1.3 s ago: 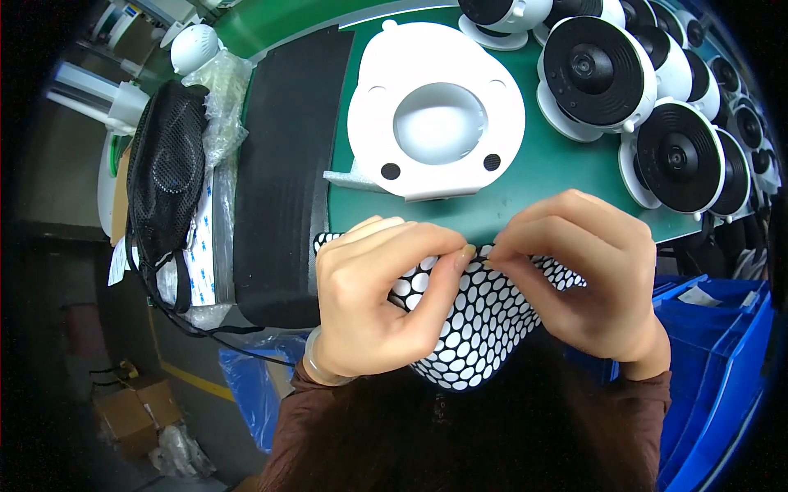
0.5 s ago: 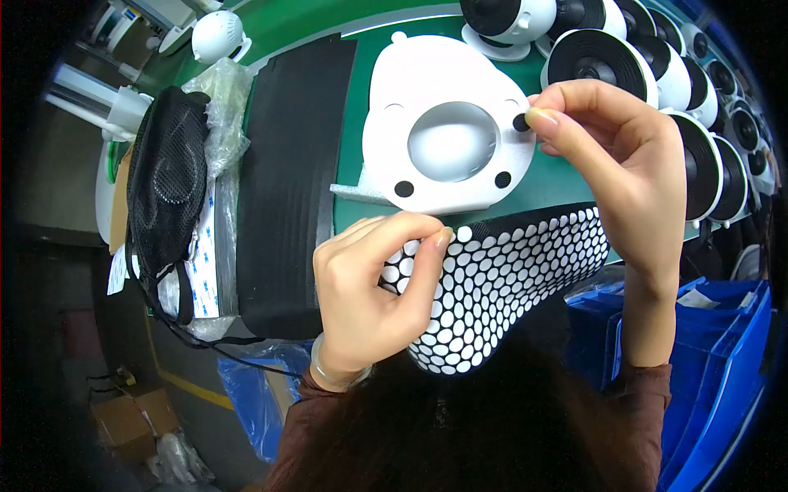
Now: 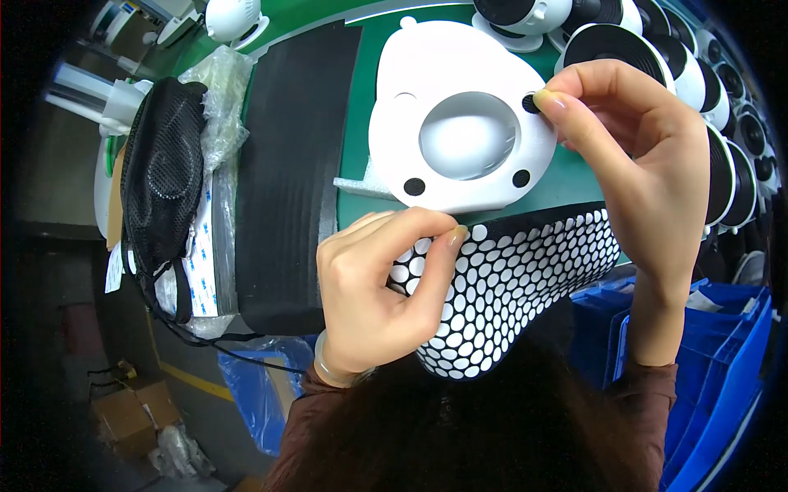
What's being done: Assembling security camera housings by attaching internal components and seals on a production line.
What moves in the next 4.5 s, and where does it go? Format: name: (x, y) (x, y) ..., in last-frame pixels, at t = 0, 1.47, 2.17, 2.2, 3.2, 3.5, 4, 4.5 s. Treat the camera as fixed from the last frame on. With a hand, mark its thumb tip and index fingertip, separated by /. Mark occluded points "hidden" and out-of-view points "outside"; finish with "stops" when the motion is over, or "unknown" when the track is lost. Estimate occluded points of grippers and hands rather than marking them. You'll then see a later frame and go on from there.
sheet of round adhesive pads: (495, 283) (500, 348) (472, 272) (469, 273) (463, 280) (464, 274) (450, 284) (455, 286)
white and black camera housing: (463, 117) (463, 117) (452, 108) (449, 107) (452, 110) (456, 108) outside outside
small black round pad: hidden (509, 280) (420, 106) (417, 103) (422, 104) hidden hidden hidden
left hand: (444, 238)/(445, 232) (470, 289)/(474, 277) (427, 229)/(419, 215) (431, 230)/(424, 217) (447, 227)/(438, 216) (433, 224)/(431, 214) (390, 264)/(393, 254) (402, 277)/(408, 267)
right hand: (550, 104)/(552, 93) (539, 279)/(545, 272) (460, 92)/(470, 82) (457, 93)/(467, 84) (458, 93)/(465, 75) (424, 71)/(438, 56) outside outside

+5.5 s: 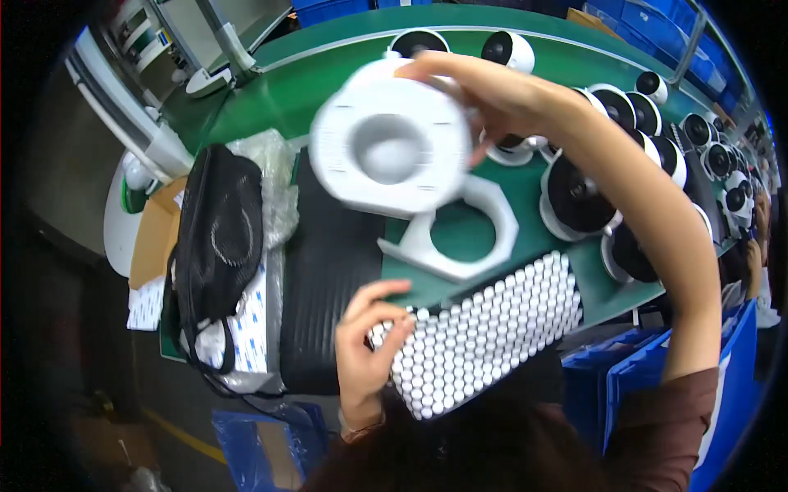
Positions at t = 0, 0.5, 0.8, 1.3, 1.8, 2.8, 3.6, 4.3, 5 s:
sheet of round adhesive pads: (480, 335) (490, 347) (498, 383) (505, 386) (496, 386) (492, 375) (498, 336) (497, 342) (514, 370)
white and black camera housing: (389, 138) (474, 224) (474, 224) (474, 224) (474, 224) (474, 224) (497, 221) (489, 225) (497, 231)
small black round pad: hidden hidden hidden (508, 344) (498, 339) (486, 327) (480, 268) (474, 267) (467, 269)
left hand: (415, 325)/(413, 320) (441, 340)/(443, 332) (462, 355)/(469, 347) (486, 352)/(486, 347) (481, 345)/(478, 341) (465, 335)/(470, 327) (481, 296)/(484, 286) (481, 308)/(485, 298) (493, 339)/(500, 329)
right hand: (396, 79)/(394, 112) (527, 187)/(529, 184) (535, 343)/(529, 330) (525, 349)/(526, 339) (524, 335)/(523, 333) (512, 328)/(509, 317) (503, 264)/(504, 256) (496, 254)/(498, 234) (542, 330)/(539, 318)

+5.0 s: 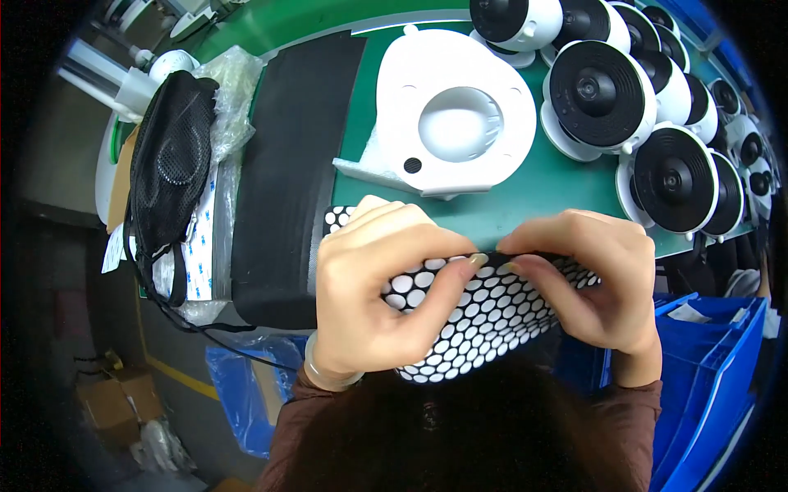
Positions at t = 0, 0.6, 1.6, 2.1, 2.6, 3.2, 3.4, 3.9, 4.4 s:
sheet of round adhesive pads: (478, 315) (472, 317) (470, 260) (458, 290) (483, 305) (473, 307) (475, 300) (462, 252) (462, 244)
small black round pad: hidden (479, 250) (503, 162) stops
small black round pad: hidden hidden hidden hidden hidden (493, 248) (496, 248) (558, 102) (509, 98)
left hand: (451, 267)/(459, 253) (448, 255)/(449, 249) (435, 215)/(433, 207) (406, 264)/(414, 247) (432, 264)/(459, 235) (469, 246)/(470, 244) (468, 244)/(469, 243) (399, 226)/(397, 219) (421, 207)/(418, 199)
right hand: (524, 261)/(518, 242) (510, 257)/(509, 243) (517, 160)/(524, 158) (519, 160)/(509, 163) (518, 267)/(516, 245) (522, 258)/(523, 250) (523, 258)/(526, 247) (572, 108)/(564, 103) (527, 90)/(524, 92)

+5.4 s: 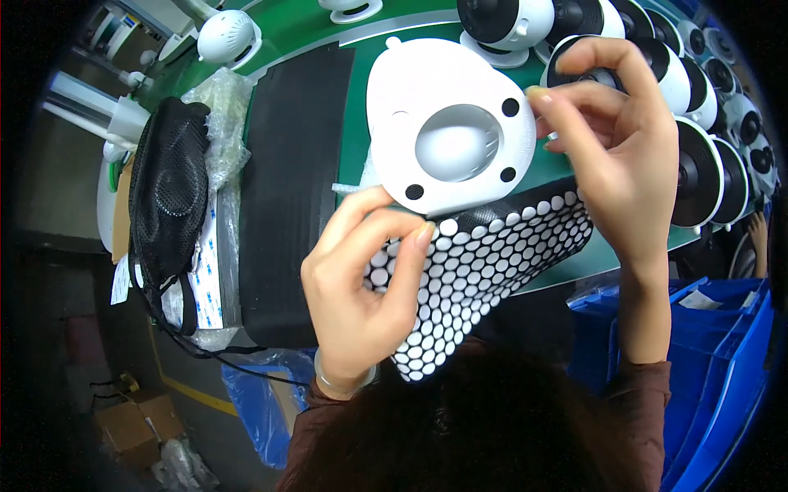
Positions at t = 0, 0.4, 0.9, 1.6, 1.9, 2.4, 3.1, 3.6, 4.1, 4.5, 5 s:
sheet of round adhesive pads: (468, 271) (458, 320) (489, 335) (471, 273) (471, 278) (489, 266) (423, 281) (433, 272) (432, 271) (457, 297) (516, 297)
white and black camera housing: (451, 127) (453, 126) (453, 126) (434, 110) (423, 114) (419, 118) (258, 4) outside stops
white and black camera housing: (228, 37) (228, 37) (228, 37) (228, 37) (228, 37) (228, 37) (228, 37) (228, 37) outside (372, 77) (468, 143)
small black round pad: hidden hidden (502, 268) (423, 112) (419, 123) (425, 124) hidden hidden hidden hidden hidden
left hand: (417, 237)/(414, 228) (423, 272)/(434, 258) (473, 271)/(474, 265) (424, 217)/(420, 208) (429, 217)/(422, 209) (432, 219)/(425, 212) (370, 259)/(373, 250) (374, 266)/(376, 256) (366, 254)/(368, 248) (390, 267)/(391, 258) (446, 267)/(447, 256)
right hand: (542, 104)/(538, 80) (528, 275)/(526, 248) (534, 276)/(533, 264) (462, 99)/(461, 89) (453, 108)/(454, 97) (432, 98)/(423, 68) (295, 24)/(296, 23) outside outside (412, 38)/(443, 48) (438, 52)/(442, 59)

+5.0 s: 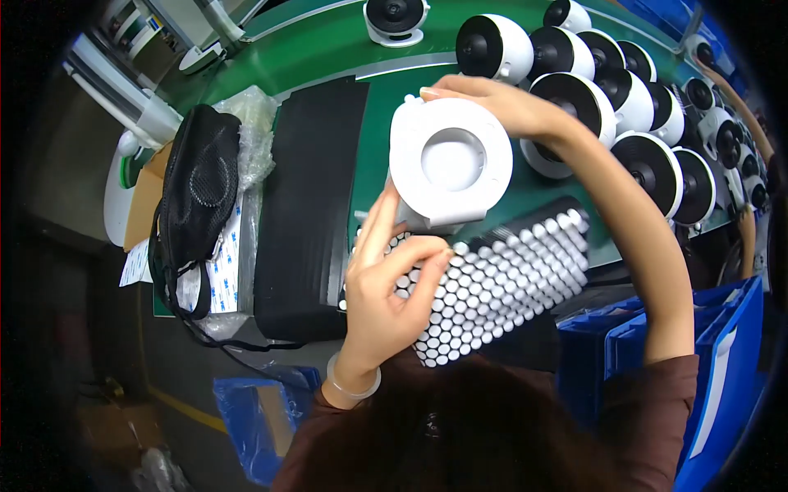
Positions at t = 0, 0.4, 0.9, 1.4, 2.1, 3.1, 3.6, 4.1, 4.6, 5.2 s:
sheet of round adhesive pads: (492, 280) (452, 301) (475, 315) (467, 314) (444, 284) (487, 306) (491, 319) (485, 313) (469, 281) (469, 280)
small black round pad: hidden hidden (482, 271) (471, 267) (428, 204) (412, 203) stops
small black round pad: hidden hidden hidden hidden hidden hidden (493, 272) (490, 264) (492, 194) (495, 198)
left hand: (435, 257)/(436, 248) (427, 272)/(427, 262) (457, 275)/(458, 270) (449, 273)/(449, 265) (435, 238)/(433, 228) (435, 286)/(453, 263) (464, 281)/(470, 271) (458, 272)/(465, 264) (434, 250)/(433, 242) (434, 249)/(436, 241)
right hand: (431, 94)/(435, 99) (498, 275)/(492, 251) (508, 272)/(504, 256) (496, 267)/(493, 254) (445, 196)/(449, 190) (521, 261)/(513, 255) (516, 277)/(513, 266) (519, 268)/(514, 254) (507, 191)/(506, 181) (507, 192)/(507, 189)

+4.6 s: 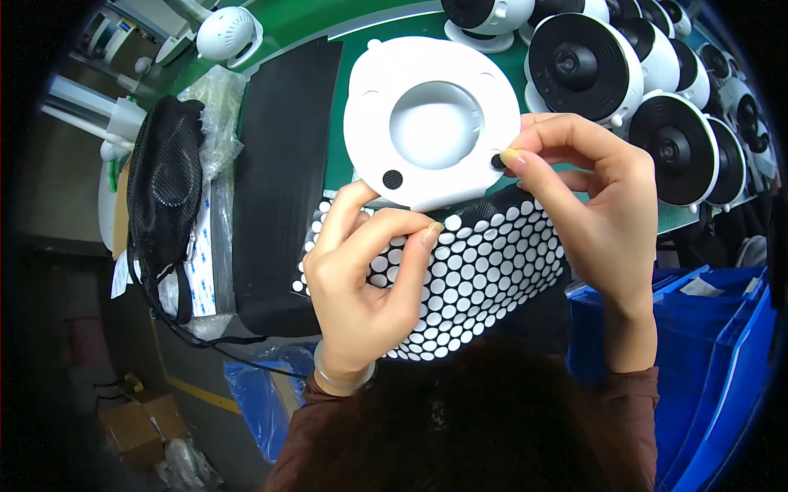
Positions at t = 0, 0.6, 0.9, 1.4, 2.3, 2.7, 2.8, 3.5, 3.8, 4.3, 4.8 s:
sheet of round adhesive pads: (470, 273) (470, 272) (468, 273) (456, 328) (485, 319) (457, 283) (445, 276) (447, 264) (436, 274) (464, 309) (478, 327)
small black round pad: hidden hidden hidden hidden (507, 259) (470, 175) (453, 142) (374, 103) (360, 106) stops
left hand: (425, 233)/(423, 224) (425, 232)/(426, 222) (424, 230)/(425, 222) (403, 279)/(411, 267) (471, 266)/(476, 258) (412, 245)/(411, 234) (402, 236)/(398, 222) (423, 210)/(410, 195) (402, 232)/(393, 217) (427, 267)/(440, 245) (437, 256)/(445, 252)
right hand: (520, 156)/(517, 143) (518, 158)/(518, 154) (512, 161)/(517, 154) (521, 263)/(508, 229) (534, 268)/(537, 255) (530, 230)/(535, 208) (486, 142)/(488, 120) (405, 82)/(412, 74) (458, 52)/(414, 16) (511, 257)/(505, 241) (506, 259)/(506, 241)

